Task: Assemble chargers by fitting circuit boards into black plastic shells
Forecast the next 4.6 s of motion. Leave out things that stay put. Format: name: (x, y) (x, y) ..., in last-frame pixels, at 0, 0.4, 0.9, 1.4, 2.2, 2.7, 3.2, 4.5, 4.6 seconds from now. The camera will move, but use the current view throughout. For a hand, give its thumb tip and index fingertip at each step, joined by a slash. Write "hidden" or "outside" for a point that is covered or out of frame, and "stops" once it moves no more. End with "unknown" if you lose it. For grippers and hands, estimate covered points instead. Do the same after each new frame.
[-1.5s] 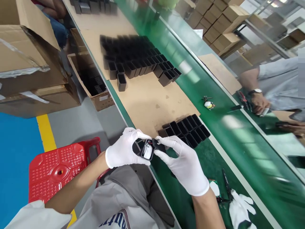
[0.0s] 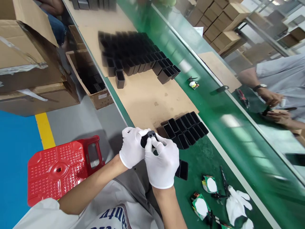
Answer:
black charger with board fitted: (149, 140) (147, 141) (149, 144) (151, 136) (158, 139) (153, 139) (153, 139) (150, 140) (152, 144)
left hand: (149, 138)/(149, 132) (147, 137)/(149, 131) (150, 140)/(150, 131) (133, 139)/(122, 124) (147, 142)/(152, 126) (151, 136)/(152, 131) (139, 131)/(149, 124) (151, 146)/(153, 131) (152, 147)/(157, 132)
right hand: (152, 138)/(150, 141) (152, 138)/(151, 138) (152, 143)/(151, 136) (150, 137)/(150, 132) (154, 140)/(168, 131) (153, 140)/(161, 130) (151, 140)/(152, 135) (210, 180)/(216, 176) (205, 176)/(206, 168)

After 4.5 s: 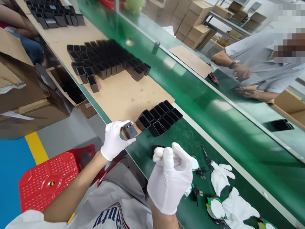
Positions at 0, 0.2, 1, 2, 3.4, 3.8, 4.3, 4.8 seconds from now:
black charger with board fitted: (129, 131) (128, 133) (183, 172) (246, 135) (214, 116) stops
black plastic charger shell: (157, 149) (157, 149) (157, 149) (157, 149) (157, 149) (158, 158) (166, 176) (175, 184)
green circuit board with black plug cap: (194, 163) (194, 163) (194, 163) (194, 163) (194, 163) (194, 163) (205, 170) (196, 177)
left hand: (133, 138)/(130, 123) (132, 138)/(131, 122) (172, 170)/(180, 154) (227, 138)/(231, 129) (164, 169)/(169, 147) (157, 164)/(165, 145) (170, 184)/(173, 164) (176, 196)/(182, 172)
right hand: (166, 147)/(173, 144) (166, 147)/(168, 140) unknown

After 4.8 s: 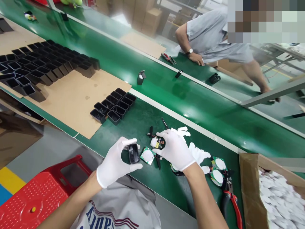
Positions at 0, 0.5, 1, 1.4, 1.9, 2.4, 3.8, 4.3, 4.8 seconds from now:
black plastic charger shell: (133, 153) (138, 159) (137, 165) (137, 163) (135, 158) (102, 143) hidden (106, 152) (106, 156)
green circuit board with black plug cap: (158, 142) (166, 161) (150, 166) (147, 164) (137, 158) (99, 143) (76, 142) (88, 145) (101, 148)
left hand: (138, 163)/(136, 142) (145, 174)/(142, 146) (148, 180)/(147, 150) (149, 175)/(148, 155) (145, 173)/(137, 144) (111, 148)/(99, 133) unknown
right hand: (155, 148)/(155, 138) (171, 174)/(164, 143) (144, 178)/(149, 153) (145, 166)/(144, 150) (135, 172)/(147, 149) (102, 150)/(106, 132) (77, 157)/(86, 131) unknown

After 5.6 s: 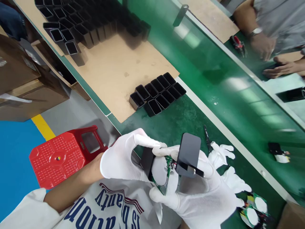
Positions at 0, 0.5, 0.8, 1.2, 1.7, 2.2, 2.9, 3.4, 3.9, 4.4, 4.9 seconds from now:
black plastic charger shell: (147, 163) (148, 161) (148, 159) (151, 159) (147, 160) (129, 151) (123, 129) (117, 104) (126, 106) (138, 108) (130, 120)
green circuit board with black plug cap: hidden hidden (158, 165) (157, 162) (154, 161) (132, 152) (127, 129) (119, 103) (122, 96) (127, 88) (137, 120)

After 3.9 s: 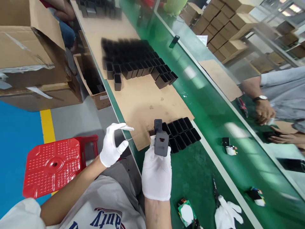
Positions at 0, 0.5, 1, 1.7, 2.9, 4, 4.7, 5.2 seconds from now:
black plastic charger shell: (150, 141) (163, 149) (153, 157) (142, 136) (151, 158) (133, 157) (132, 144) (137, 137)
green circuit board with black plug cap: (148, 131) (157, 128) (159, 159) (144, 133) (151, 137) (141, 154) (138, 139) hidden
left hand: (129, 142)/(126, 126) (134, 148)/(131, 134) (145, 159)/(152, 146) (124, 144)/(123, 135) (150, 170)/(149, 148) (135, 157)/(137, 145) (138, 144)/(136, 134) (141, 137)/(141, 130)

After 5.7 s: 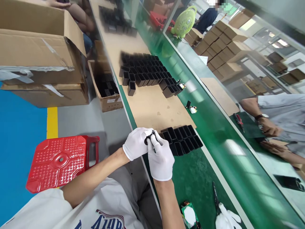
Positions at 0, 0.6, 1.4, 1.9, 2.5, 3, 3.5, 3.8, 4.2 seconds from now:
black plastic charger shell: (149, 139) (151, 136) (167, 156) (185, 177) (202, 211) outside outside outside outside
left hand: (151, 137)/(154, 132) (145, 142)/(145, 125) (145, 168)/(141, 149) (188, 191)/(188, 165) (202, 201)/(201, 204) unknown

